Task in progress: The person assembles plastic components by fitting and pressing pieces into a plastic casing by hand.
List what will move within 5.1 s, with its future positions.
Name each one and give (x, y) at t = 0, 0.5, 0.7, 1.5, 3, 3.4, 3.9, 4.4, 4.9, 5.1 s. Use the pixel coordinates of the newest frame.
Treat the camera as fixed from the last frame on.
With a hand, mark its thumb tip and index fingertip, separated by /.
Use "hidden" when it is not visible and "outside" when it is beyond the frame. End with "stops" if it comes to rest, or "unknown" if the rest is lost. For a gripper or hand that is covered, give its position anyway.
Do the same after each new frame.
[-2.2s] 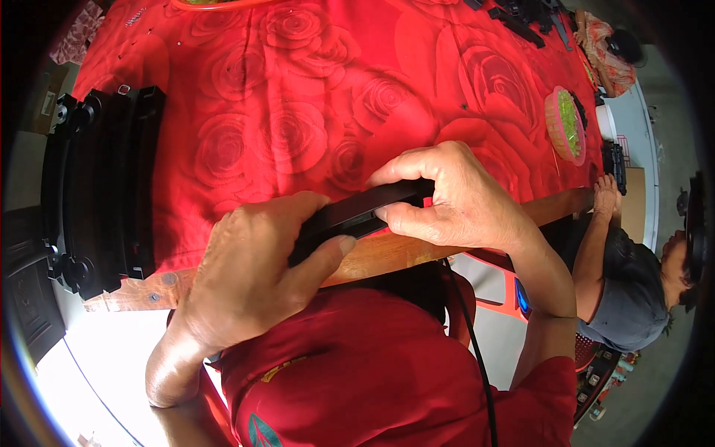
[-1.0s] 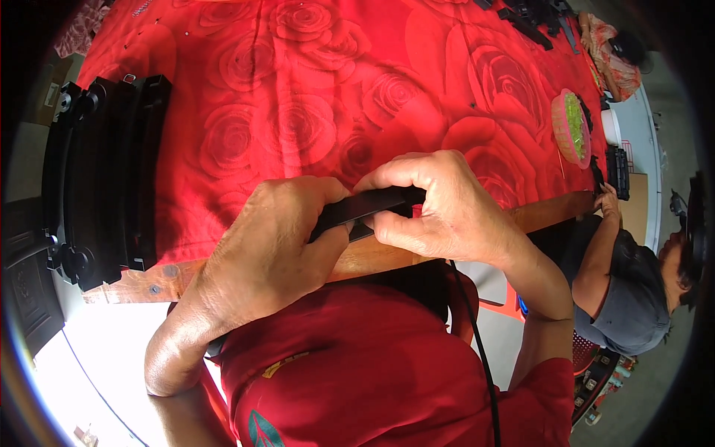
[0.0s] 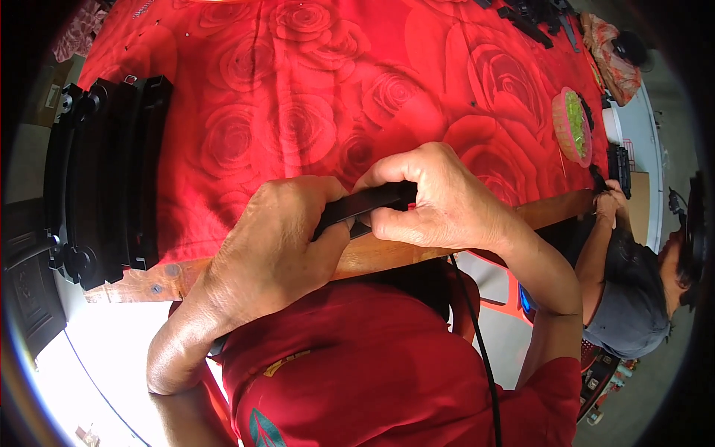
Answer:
long black plastic casing: (340, 209) (336, 205) (351, 206) (316, 195) (337, 204) stops
left hand: (337, 225)/(333, 222) (337, 224)/(335, 214) (343, 223)/(340, 207) (300, 218)/(299, 173) (329, 217)/(315, 210) (327, 220)/(305, 216) (317, 220)/(311, 213) (327, 224)/(318, 222) (326, 218)/(329, 211) (324, 219)/(324, 215)
right hand: (379, 218)/(364, 198) (376, 216)/(362, 196) (379, 216)/(369, 198) (386, 196)/(376, 174) (381, 212)/(369, 191) (377, 214)/(363, 194) (378, 211)/(365, 191) (377, 216)/(362, 198) stops

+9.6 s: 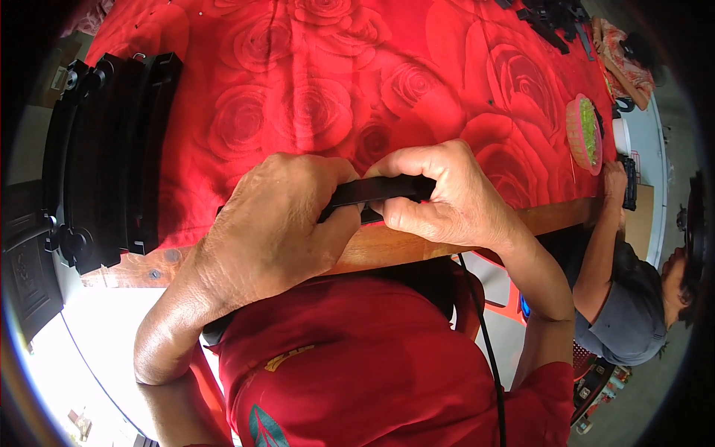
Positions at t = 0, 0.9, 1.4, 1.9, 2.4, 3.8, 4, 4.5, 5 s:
long black plastic casing: (350, 193) (350, 196) (348, 198) (348, 197) (349, 198) (366, 171) (365, 147) (361, 153) (323, 209)
left hand: (337, 213)/(340, 203) (337, 213)/(340, 207) (335, 215)/(339, 206) (333, 217)/(337, 207) (336, 219)/(338, 207) (355, 187)/(361, 171) (356, 164)/(361, 152) (375, 175)/(351, 147) (286, 204)/(300, 173)
right hand: (385, 205)/(375, 191) (386, 209)/(372, 191) (393, 208)/(372, 190) (389, 215)/(372, 193) (392, 214)/(374, 194) (403, 142)/(436, 54) (394, 166)/(408, 100) (386, 195)/(370, 156) (395, 204)/(364, 186)

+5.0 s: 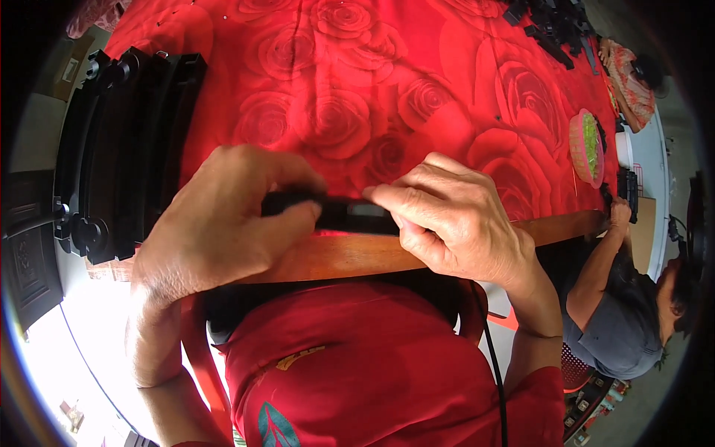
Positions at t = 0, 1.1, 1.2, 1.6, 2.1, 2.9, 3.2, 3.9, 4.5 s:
long black plastic casing: (341, 215) (382, 215) (382, 215) (385, 198) (394, 192) (402, 182) (393, 191) (362, 208) (362, 212)
left hand: (308, 208)/(320, 180) (362, 223)/(371, 217) (363, 222)/(370, 214) (365, 202)/(375, 188) (372, 200)/(383, 178) (391, 201)/(388, 192) (365, 163)/(332, 111) (332, 218)/(327, 201) (361, 225)/(356, 217)
right hand: (406, 213)/(379, 195) (405, 220)/(424, 215) (405, 222)/(415, 212) (456, 183)/(458, 169) (441, 191)/(443, 173) (395, 199)/(396, 176) (405, 204)/(398, 198) (413, 210)/(407, 180) (406, 219)/(397, 202)

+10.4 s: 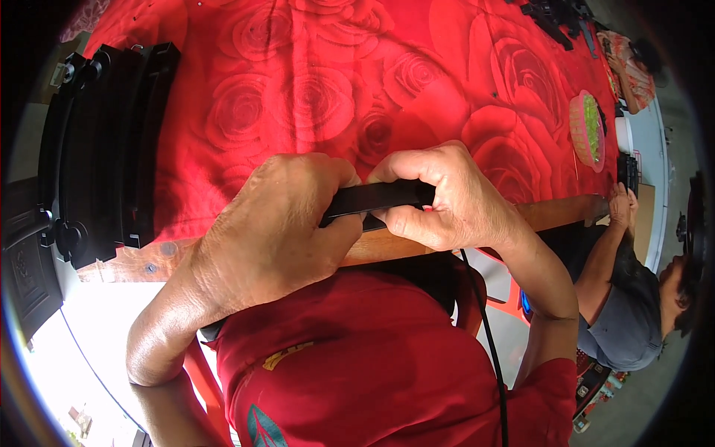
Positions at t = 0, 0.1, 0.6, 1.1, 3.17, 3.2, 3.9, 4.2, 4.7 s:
long black plastic casing: (351, 201) (349, 202) (340, 207) (340, 206) (334, 208) (335, 208) (312, 171) (322, 145) (325, 147)
left hand: (334, 223)/(338, 207) (333, 224)/(338, 206) (323, 229)/(332, 206) (326, 224)/(334, 204) (313, 224)/(319, 209) (312, 223)/(317, 208) (301, 188)/(306, 148) (311, 164)/(309, 132) (313, 166)/(311, 134)
right hand: (391, 215)/(380, 199) (394, 216)/(381, 200) (383, 221)/(372, 201) (384, 213)/(375, 198) (403, 221)/(393, 198) (402, 222)/(392, 198) (365, 179)/(359, 152) (355, 154)/(344, 127) (355, 159)/(343, 130)

